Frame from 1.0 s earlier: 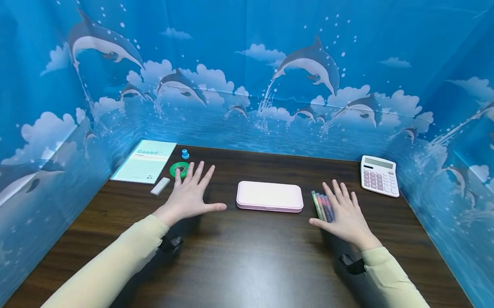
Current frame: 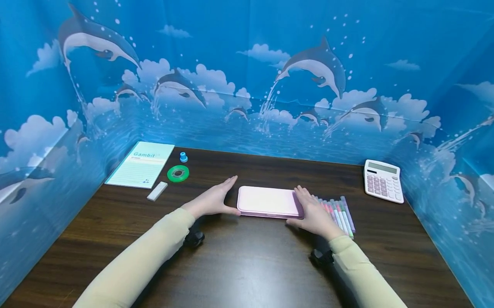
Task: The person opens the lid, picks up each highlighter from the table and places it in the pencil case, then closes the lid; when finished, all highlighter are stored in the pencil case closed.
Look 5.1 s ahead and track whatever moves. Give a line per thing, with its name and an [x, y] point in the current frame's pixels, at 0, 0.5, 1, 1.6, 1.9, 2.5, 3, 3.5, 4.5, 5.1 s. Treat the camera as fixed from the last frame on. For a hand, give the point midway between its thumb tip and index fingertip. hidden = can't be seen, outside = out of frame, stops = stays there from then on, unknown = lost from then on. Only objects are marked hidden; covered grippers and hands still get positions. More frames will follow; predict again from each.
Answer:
right hand: [285, 206] [269, 207] [266, 207] [268, 210] [267, 210] [269, 211] [276, 194] [286, 182] [296, 168] [297, 169]

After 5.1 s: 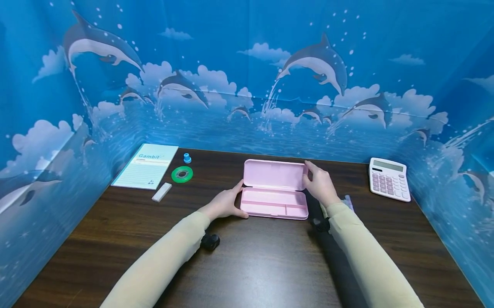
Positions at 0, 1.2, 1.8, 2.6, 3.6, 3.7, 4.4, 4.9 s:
purple highlighter: hidden [354, 211] [359, 204] [314, 196] [282, 196] stops
right hand: [300, 168] [351, 213] [358, 211] [315, 199] [281, 193] [283, 193] [313, 199] [336, 206]

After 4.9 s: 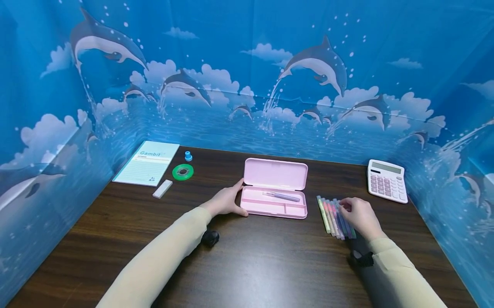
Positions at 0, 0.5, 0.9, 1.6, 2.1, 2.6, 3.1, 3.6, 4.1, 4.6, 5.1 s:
green highlighter: hidden [350, 218] [352, 215] [342, 205] [316, 200] [286, 195] [276, 194] stops
right hand: [334, 207] [345, 215] [349, 217] [338, 207] [312, 201] [287, 198] [271, 195] [281, 194] [308, 201] [330, 211] [341, 219]

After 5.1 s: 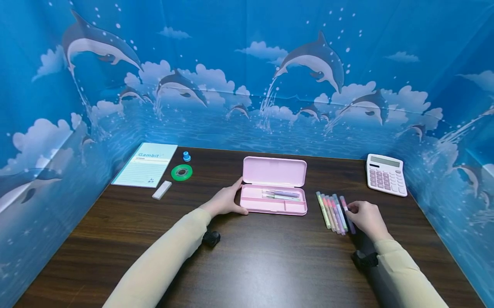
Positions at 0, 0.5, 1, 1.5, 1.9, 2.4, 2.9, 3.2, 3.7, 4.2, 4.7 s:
magenta highlighter: [348, 214] [351, 214] [350, 207] [334, 201] [317, 196] [299, 193] [283, 194] stops
right hand: [343, 212] [347, 214] [346, 210] [330, 202] [314, 198] [295, 195] [282, 196] [277, 195] [284, 193] [305, 195] [326, 200]

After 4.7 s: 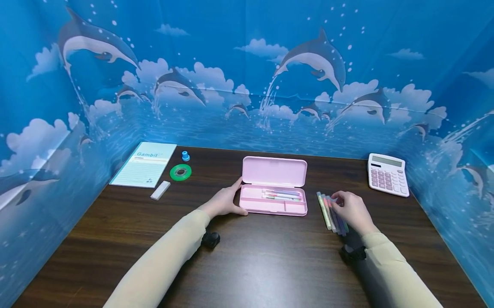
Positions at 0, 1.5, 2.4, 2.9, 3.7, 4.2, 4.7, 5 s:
light blue highlighter: hidden [349, 213] [322, 197] [291, 193] [284, 196] stops
right hand: [327, 201] [344, 213] [319, 199] [289, 195] [285, 193] [308, 197] [329, 206] [332, 209]

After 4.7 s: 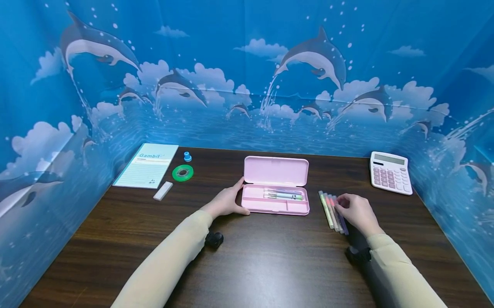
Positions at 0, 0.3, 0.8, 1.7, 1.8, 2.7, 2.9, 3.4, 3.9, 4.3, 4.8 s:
pink highlighter: [341, 216] [343, 215] [346, 213] [335, 204] [330, 203] [284, 199] [274, 202] [263, 203] [265, 206] stops
right hand: [331, 204] [334, 208] [341, 213] [328, 205] [324, 204] [277, 201] [268, 202] [255, 202] [268, 199] [283, 201] [305, 203]

